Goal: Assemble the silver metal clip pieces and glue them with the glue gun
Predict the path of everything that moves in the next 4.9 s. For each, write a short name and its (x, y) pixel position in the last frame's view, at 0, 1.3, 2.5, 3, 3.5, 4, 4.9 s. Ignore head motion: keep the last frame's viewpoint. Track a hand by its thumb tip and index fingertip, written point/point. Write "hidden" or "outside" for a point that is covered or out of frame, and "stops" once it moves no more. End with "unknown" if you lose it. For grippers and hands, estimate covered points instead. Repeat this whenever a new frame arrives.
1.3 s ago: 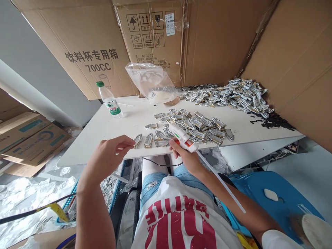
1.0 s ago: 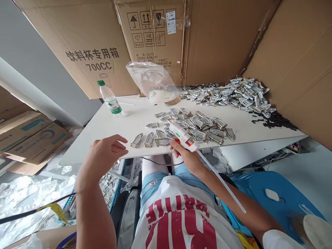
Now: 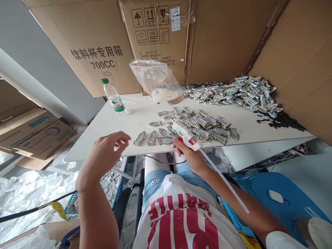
white hot glue gun: (186, 136) (184, 136) (183, 135) (189, 133) (190, 134) (184, 143) (181, 146)
silver metal clip: (165, 140) (164, 136) (166, 134) (169, 146) (165, 138) (154, 128) (156, 131)
left hand: (130, 142)/(131, 143) (123, 142)/(119, 141) (141, 138)/(137, 134) (171, 150)/(173, 143) (163, 142)/(161, 144) (157, 133)/(153, 133) (159, 136)/(155, 136)
right hand: (174, 139)/(173, 144) (173, 140)/(172, 145) (173, 138)/(172, 144) (175, 137)/(175, 138) (178, 135)/(174, 141) (172, 143)/(171, 154) (168, 146)/(172, 155)

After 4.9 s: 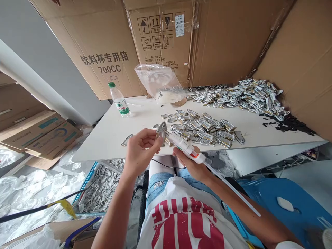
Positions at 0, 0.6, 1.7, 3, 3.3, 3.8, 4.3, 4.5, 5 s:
white hot glue gun: (186, 148) (188, 149) (186, 147) (193, 148) (195, 146) (195, 146) (195, 146) (192, 146) (191, 147)
silver metal clip: (161, 133) (162, 135) (159, 134) (159, 133) (159, 133) (157, 135) (159, 137) (163, 140) (164, 142)
left hand: (164, 138)/(161, 138) (165, 141)/(161, 141) (160, 139)/(160, 140) (163, 138)/(159, 136) (163, 138)/(160, 134) (162, 139)/(160, 138) (168, 143)/(162, 137) (172, 146)/(168, 139) (173, 146)/(169, 140)

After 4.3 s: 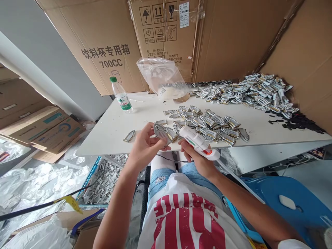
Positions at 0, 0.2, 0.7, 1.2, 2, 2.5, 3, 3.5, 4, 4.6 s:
silver metal clip: (161, 133) (166, 136) (167, 138) (166, 143) (168, 142) (169, 142) (169, 142) (169, 143) (171, 142) (173, 141)
left hand: (170, 139)/(165, 133) (176, 142)/(171, 134) (176, 142)/(172, 136) (172, 139)/(171, 140) (157, 130)/(155, 132) (159, 132)/(156, 136) (161, 142)/(162, 139) (148, 129)/(147, 132) (153, 135)/(148, 149) (150, 145)/(153, 145)
right hand: (181, 142)/(179, 149) (180, 143)/(182, 154) (178, 145)/(181, 152) (177, 147)/(180, 154) (178, 145)/(184, 156) (179, 144)/(186, 157) (179, 145)/(189, 159) (179, 145)/(184, 157) (180, 143)/(182, 153) (181, 142)/(182, 150)

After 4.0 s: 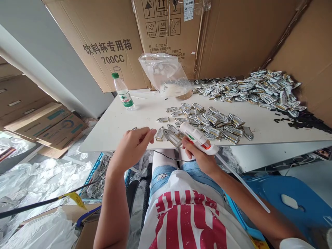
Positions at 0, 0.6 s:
left hand: (155, 132)/(150, 146) (152, 141)/(155, 142)

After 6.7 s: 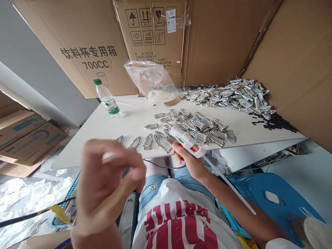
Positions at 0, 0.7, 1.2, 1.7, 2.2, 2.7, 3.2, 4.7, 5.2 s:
white hot glue gun: (187, 141) (183, 148) (189, 142) (184, 149) (183, 152) (183, 152) stops
silver metal clip: (163, 143) (166, 159) (152, 147) (150, 144) (150, 146) (151, 147) (151, 149) stops
left hand: (149, 169)/(138, 152) (166, 157)/(165, 158) (154, 146)/(151, 142) (151, 142)/(146, 136) (151, 143)/(146, 137) (152, 143)/(147, 138) (152, 145)/(147, 140) stops
right hand: (173, 144)/(173, 153) (168, 152)/(176, 164) (174, 145)/(173, 154) (168, 152)/(169, 163) (166, 156)/(170, 165) (166, 156)/(170, 165) (167, 156)/(173, 165) stops

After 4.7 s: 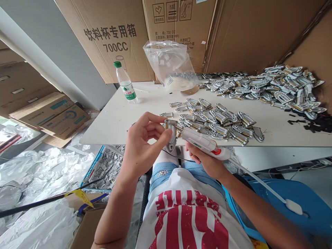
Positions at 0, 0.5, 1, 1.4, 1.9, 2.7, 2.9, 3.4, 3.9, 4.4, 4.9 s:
silver metal clip: (171, 135) (171, 135) (169, 133) (168, 132) (167, 127) stops
right hand: (185, 144)/(190, 153) (184, 143)/(191, 153) (183, 144)/(184, 151) (185, 143)/(184, 151) (185, 142)/(184, 152) (183, 141)/(185, 152) (183, 142)/(185, 153) stops

